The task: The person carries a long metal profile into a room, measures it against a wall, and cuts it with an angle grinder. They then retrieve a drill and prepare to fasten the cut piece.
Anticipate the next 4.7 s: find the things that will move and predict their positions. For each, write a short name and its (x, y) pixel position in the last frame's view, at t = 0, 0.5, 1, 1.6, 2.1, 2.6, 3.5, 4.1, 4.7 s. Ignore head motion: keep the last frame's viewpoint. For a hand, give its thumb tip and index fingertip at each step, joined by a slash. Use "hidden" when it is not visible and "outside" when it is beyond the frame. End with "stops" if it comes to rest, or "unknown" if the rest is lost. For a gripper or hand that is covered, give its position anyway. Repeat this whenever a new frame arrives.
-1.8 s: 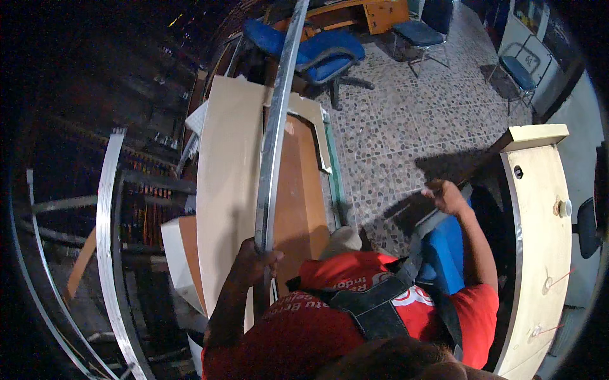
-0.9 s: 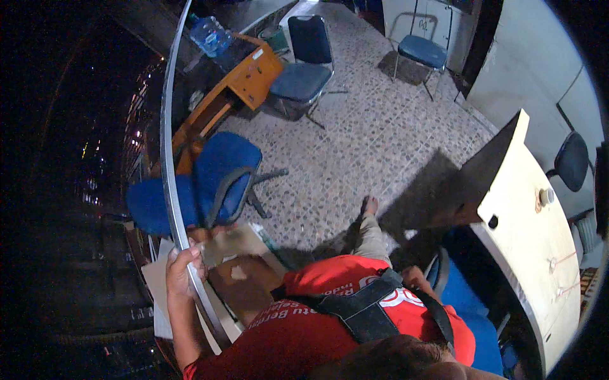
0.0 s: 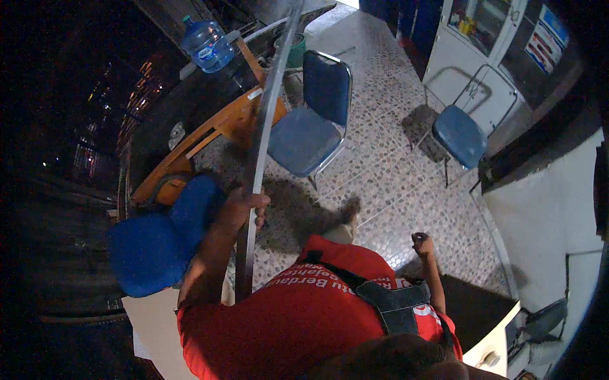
long silver metal profile: (255, 176) (305, 70) (337, 28) (317, 2) outside outside outside outside outside
left hand: (265, 197)/(263, 197) (311, 85)/(309, 91) (348, 31)/(341, 37) (324, 4)/(317, 6) outside outside outside outside outside
right hand: (412, 234)/(414, 235) (428, 210)/(431, 212) (430, 108)/(432, 111) (411, 65)/(414, 68) (376, 19)/(377, 19) outside outside outside outside

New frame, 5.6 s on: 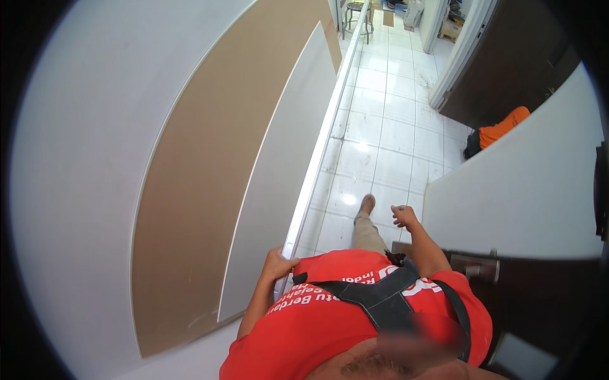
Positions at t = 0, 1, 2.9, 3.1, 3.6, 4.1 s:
long silver metal profile: (295, 233) (343, 91) (363, 83) (379, 58) (411, 36) (411, 36)
left hand: (297, 259)/(295, 254) (336, 132)/(329, 133) (353, 114)/(339, 111) (376, 83)/(365, 82) (435, 82)/(428, 82) (473, 100)/(470, 103)
right hand: (391, 207)/(393, 212) (432, 131)/(436, 136) (442, 144)/(440, 153) (446, 148)/(445, 156) (463, 153)/(462, 159) (479, 145)/(476, 152)

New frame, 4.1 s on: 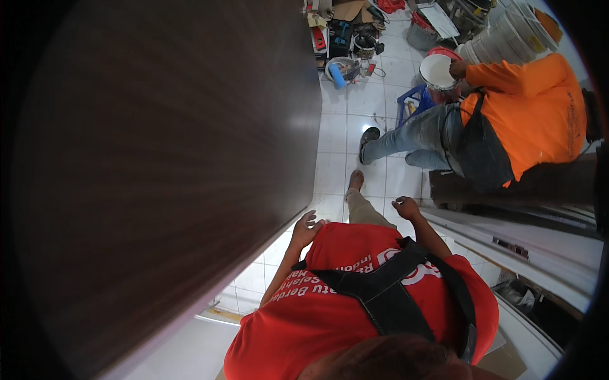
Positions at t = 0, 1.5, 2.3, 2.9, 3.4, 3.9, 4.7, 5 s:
left hand: (322, 221)/(312, 211) (319, 181)/(307, 184) (358, 107)/(348, 121) (413, 64)/(398, 80) (423, 71)/(410, 84) (420, 77)/(411, 86) stops
right hand: (392, 203)/(397, 201) (380, 106)/(384, 108) (416, 70)/(417, 74) (413, 36)/(413, 38) (403, 43)/(402, 44) (365, 41)/(359, 39) (366, 33)/(365, 31) (365, 37)/(367, 38)

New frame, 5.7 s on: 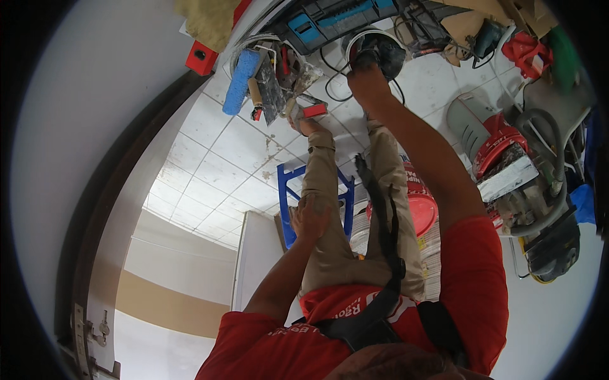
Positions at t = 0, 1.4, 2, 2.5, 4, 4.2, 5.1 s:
red-handled tin snips: hidden hidden hidden (367, 186) (166, 326) (163, 317) (173, 304)
left hand: (328, 207)/(312, 195) (322, 209)/(307, 198) (327, 208)/(312, 196) (339, 217)/(330, 198) (181, 331)/(179, 326) (179, 322)/(174, 318) (183, 300)/(184, 298)
right hand: (358, 81)/(359, 78) (356, 53)/(358, 52) (378, 48)/(381, 54) (388, 211)/(376, 177) (168, 323)/(175, 323) (166, 317)/(171, 316) (176, 312)/(179, 308)

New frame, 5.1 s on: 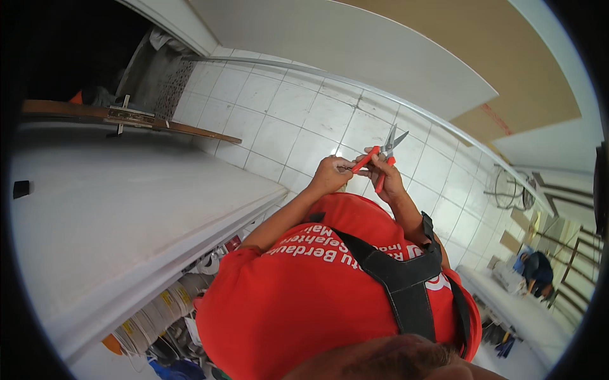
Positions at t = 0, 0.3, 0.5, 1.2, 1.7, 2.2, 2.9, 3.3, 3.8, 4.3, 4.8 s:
long silver metal profile: (366, 89) (366, 89) (366, 89) (353, 99) (354, 109) (324, 87) (320, 82) (316, 72) (336, 86) (324, 83) (322, 83)
red-handled tin snips: (383, 155) (392, 113) (386, 109) (374, 125) (372, 144) (348, 113) (331, 97) (328, 85) (344, 94) (331, 99) (332, 87)
left hand: (350, 175)/(351, 162) (348, 129)/(342, 116) (331, 101)/(325, 96) (319, 83)/(315, 80) (323, 89)/(317, 89) (314, 74)/(306, 73) (310, 69)/(305, 65) (303, 63)/(300, 61) (315, 76)/(312, 72) (305, 73)/(305, 72) (310, 71)/(308, 68)
right hand: (375, 156)/(366, 151) (383, 110)/(380, 112) (379, 106)/(377, 113) (368, 127)/(374, 132) (363, 146)/(371, 151) (341, 115)/(342, 123) (324, 89)/(325, 102) (323, 78)/(322, 88) (336, 89)/(335, 103) (325, 87)/(326, 99) (326, 79)/(326, 94)

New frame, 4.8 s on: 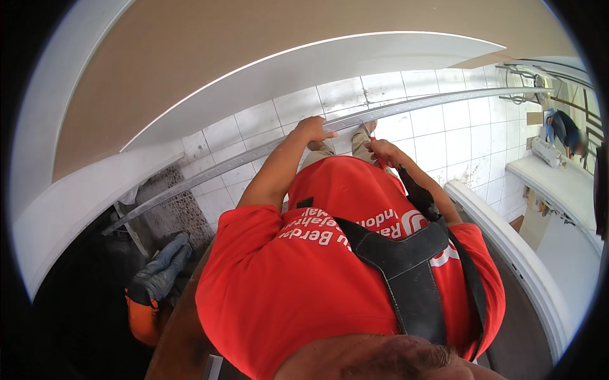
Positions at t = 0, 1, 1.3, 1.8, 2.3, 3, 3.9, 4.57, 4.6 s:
long silver metal profile: (341, 123) (342, 127) (343, 125) (341, 124) (343, 129) (344, 135) (307, 128) (305, 115) (307, 117)
red-handled tin snips: (373, 144) (385, 144) (384, 144) (384, 146) (383, 145) (381, 151) hidden hidden hidden
left hand: (336, 136)/(322, 125) (321, 139)/(322, 132) (324, 139)/(323, 131) (330, 142)/(323, 124) (331, 142)/(331, 129) (331, 145)/(332, 136) (299, 144)/(290, 134) (299, 130)/(288, 125) (301, 130)/(291, 125)
right hand: (364, 143)/(368, 151) (378, 143)/(381, 151) (376, 144)/(379, 153) (377, 146)/(379, 154) (376, 145)/(379, 153) (374, 151)/(376, 159) (340, 148)/(340, 150) (341, 141)/(341, 143) (344, 141)/(344, 144)

